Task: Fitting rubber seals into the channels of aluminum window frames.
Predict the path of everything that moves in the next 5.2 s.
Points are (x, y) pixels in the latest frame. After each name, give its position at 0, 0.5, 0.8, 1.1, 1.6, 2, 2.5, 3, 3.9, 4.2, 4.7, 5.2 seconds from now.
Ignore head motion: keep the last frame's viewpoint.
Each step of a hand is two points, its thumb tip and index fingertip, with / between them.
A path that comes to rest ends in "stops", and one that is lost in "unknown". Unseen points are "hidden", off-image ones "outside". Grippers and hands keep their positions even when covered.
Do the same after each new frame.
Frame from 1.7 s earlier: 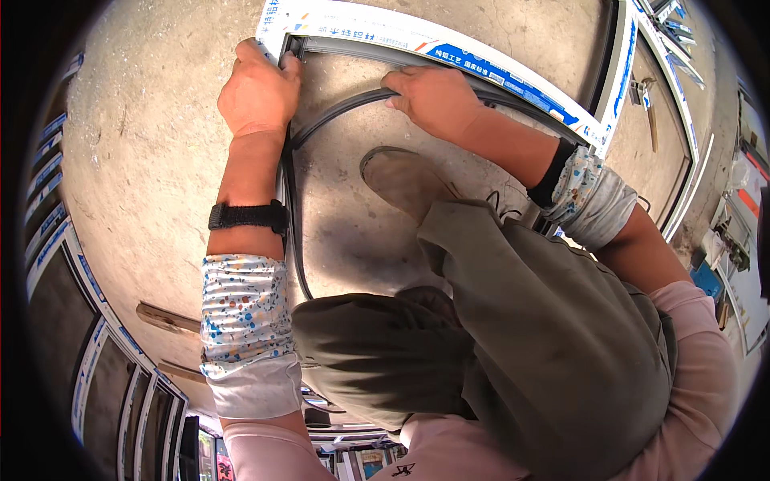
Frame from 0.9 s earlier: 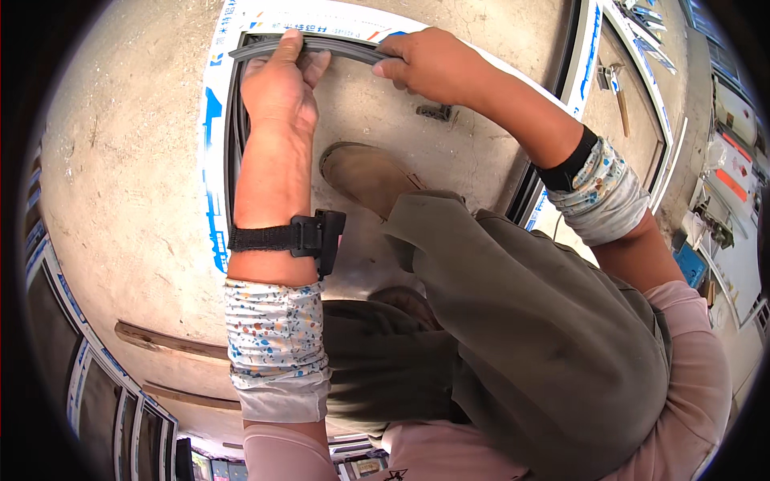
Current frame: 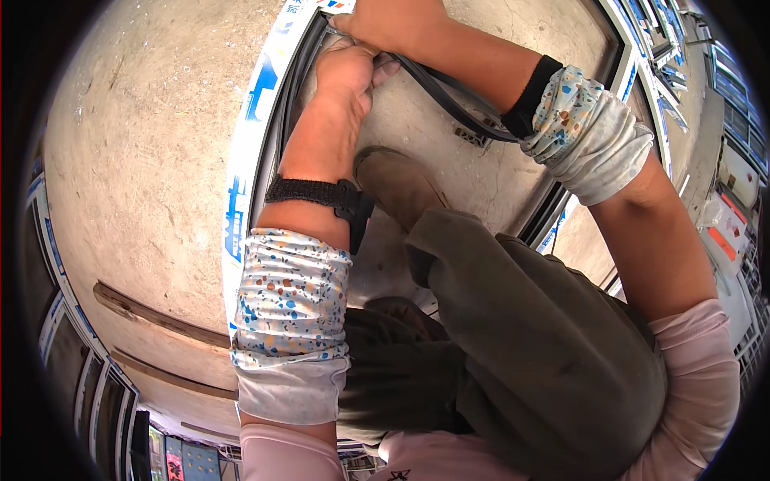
short black rubber seal strip: (427, 83) (425, 88) (428, 84) (430, 90) (439, 89) (448, 91) (444, 88) (468, 103) (467, 91) (468, 92) (467, 101) (469, 98)
left hand: (379, 34)/(380, 30) (395, 46)/(395, 39) (390, 39)/(395, 39) (391, 40)/(395, 40) (419, 60)/(421, 56) (425, 56)/(421, 49) (426, 56)/(424, 50) (445, 68)/(443, 63) (449, 69)/(446, 61) (449, 68)/(443, 60) (480, 103)/(475, 98) (472, 85)/(466, 75)
right hand: (343, 16)/(362, 3) (346, 17)/outside (354, 18)/outside (350, 21)/outside (391, 35)/(403, 2) (384, 31)/(399, 3) (364, 20)/outside (422, 51)/(427, 13) (371, 26)/outside (396, 35)/outside (465, 79)/(468, 23) (431, 67)/(437, 28)

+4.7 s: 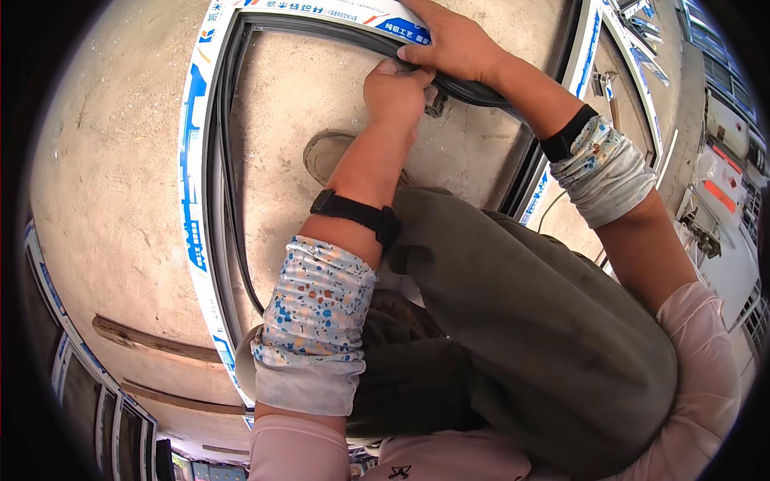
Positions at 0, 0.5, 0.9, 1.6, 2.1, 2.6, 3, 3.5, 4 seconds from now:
short black rubber seal strip: (419, 71) (421, 68) (416, 70) (417, 65) (412, 61) (407, 59) (406, 63) stops
left hand: (433, 71)/(428, 67) (421, 54)/(414, 46) (425, 57)/(411, 48) (423, 56)/(416, 49) (452, 84)/(446, 80) (460, 73)/(452, 75) (473, 82)/(465, 77) (471, 79)/(465, 77) (435, 74)/(427, 72)
right hand: (407, 47)/outside (373, 43)/(373, 3) (365, 34)/outside (340, 25)/outside (433, 63)/(426, 16) (493, 99)/(503, 55) (490, 92)/(500, 56) (493, 92)/(505, 56) (503, 95)/(516, 64)

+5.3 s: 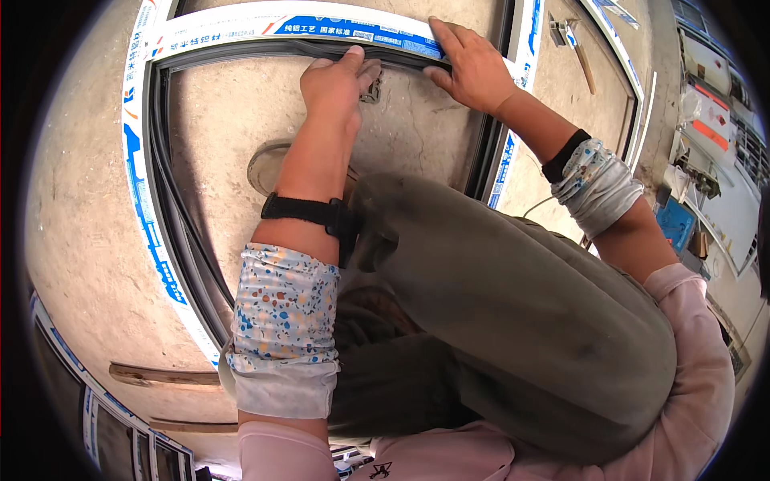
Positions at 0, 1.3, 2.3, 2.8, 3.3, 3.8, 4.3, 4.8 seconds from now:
short black rubber seal strip: (334, 51) (347, 50) (340, 47) (339, 51) (330, 45) (321, 46) (320, 42) (333, 48)
left hand: (356, 50)/(357, 55) (342, 49)/(341, 52) (331, 40)/(330, 43) (331, 43)/(328, 44) (304, 40)/(300, 42) (291, 39)/(295, 40) (266, 41)/(291, 40) (261, 42)/(288, 39)
right hand: (436, 60)/(439, 19) (417, 56)/(413, 17) (440, 59)/(438, 21) (355, 47)/(350, 6) (379, 45)/(367, 4) (330, 42)/(327, 2) (312, 40)/(304, 5) (280, 32)/(273, 0)

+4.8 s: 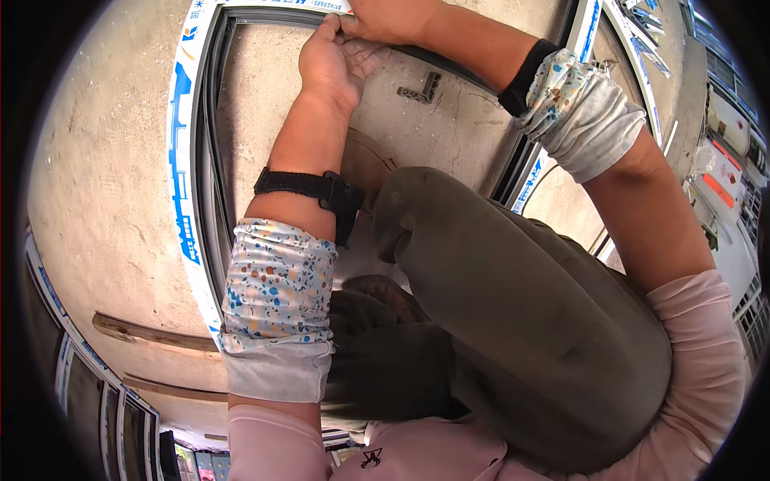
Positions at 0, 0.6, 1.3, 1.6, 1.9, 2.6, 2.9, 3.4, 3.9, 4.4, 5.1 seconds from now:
short black rubber seal strip: (403, 47) (328, 72) stops
long black rubber seal strip: (213, 174) (213, 174) (216, 241) (213, 244) (208, 242) (204, 232) (198, 242) (204, 248) (204, 251) (207, 243) (207, 216)
left hand: (330, 21)/(355, 26) (267, 101)/(271, 98) (224, 244)/(228, 236) (220, 240)/(222, 233) (217, 235)/(223, 230) (209, 164)/(186, 169) (211, 168)/(187, 175) (211, 163)/(187, 170) (209, 158)/(186, 166) (213, 149)/(191, 160) (216, 96)/(191, 109)
right hand: (351, 17)/outside (512, 88)/(517, 55) (211, 131)/(229, 121) (212, 136)/(224, 129) (211, 144)/(222, 135) (214, 140)/(222, 138) (211, 150)/(186, 146) (214, 142)/(183, 151) (208, 125)/(179, 130) (214, 94)/(182, 102) (215, 70)/(183, 78)

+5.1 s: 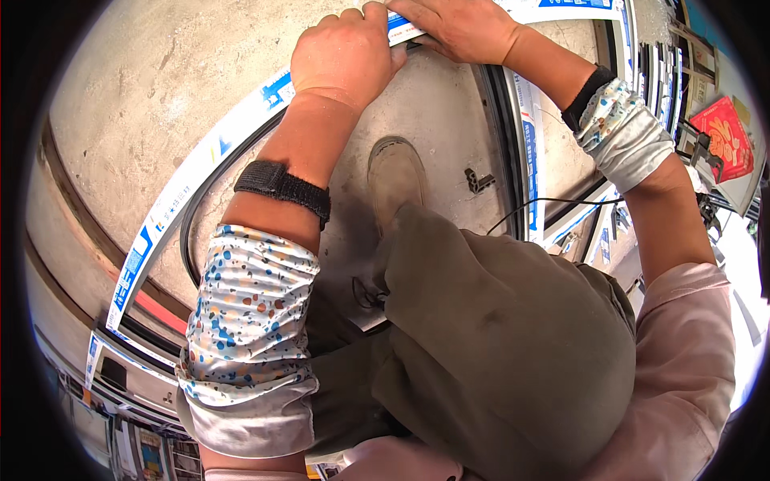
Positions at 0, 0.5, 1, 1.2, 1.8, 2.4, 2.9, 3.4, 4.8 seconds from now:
long black rubber seal strip: (283, 118) (270, 120) (232, 163) (238, 150) (223, 166) (202, 195) (174, 233) (143, 286) (138, 290)
left hand: (394, 48)/(370, 29) (319, 82)/(311, 41) (159, 238)/(138, 214) (173, 294)/(157, 284) (169, 302)/(167, 299) (136, 343)/(134, 344) (136, 336)/(131, 335) (134, 336)/(133, 334) (123, 298)/(121, 290)
right hand: (423, 36)/(399, 6) (456, 20)/outside (288, 113)/(245, 97) (271, 118)/(231, 110) (292, 97)/(256, 83) (320, 80)/(269, 67) (299, 95)/(249, 84) (145, 265)/(119, 262) (114, 314)/(104, 299)

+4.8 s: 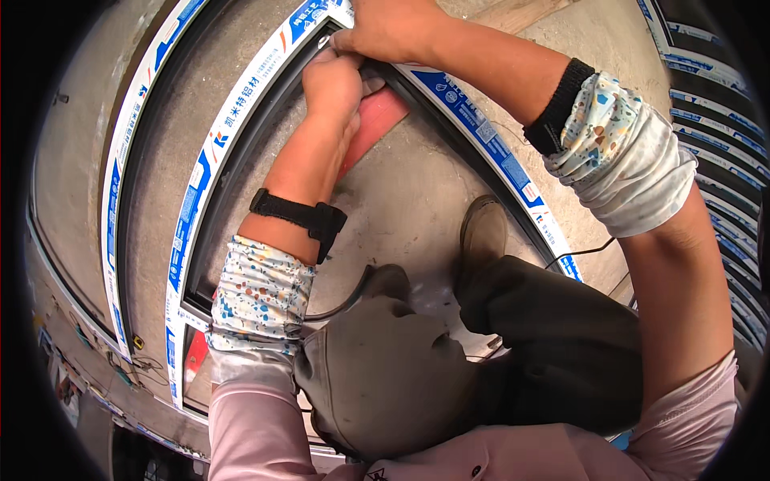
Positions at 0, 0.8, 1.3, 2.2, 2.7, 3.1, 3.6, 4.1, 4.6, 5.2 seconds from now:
long black rubber seal strip: (475, 156) (475, 160) (478, 157) (512, 227) stops
short black rubber seal strip: (313, 317) (313, 317) (313, 317) (313, 317) (261, 323) (263, 308) (196, 345) (168, 267) (239, 201) (262, 236)
left hand: (357, 46)/(364, 44) (373, 53)/(377, 44) (384, 63)/(390, 53) (329, 313)/(299, 310) (277, 314)/(247, 316) (292, 277)/(268, 268) (136, 304)/(139, 291) (173, 339)/(176, 328) (218, 279)/(221, 270) (245, 253)/(249, 247)
right hand: (355, 27)/(362, 4) (347, 26)/outside (360, 31)/outside (307, 255)/(296, 255) (330, 217)/(315, 209) (310, 230)/(306, 225) (215, 274)/(186, 235) (218, 158)/(205, 148) (329, 86)/(327, 67) (430, 85)/(421, 67)

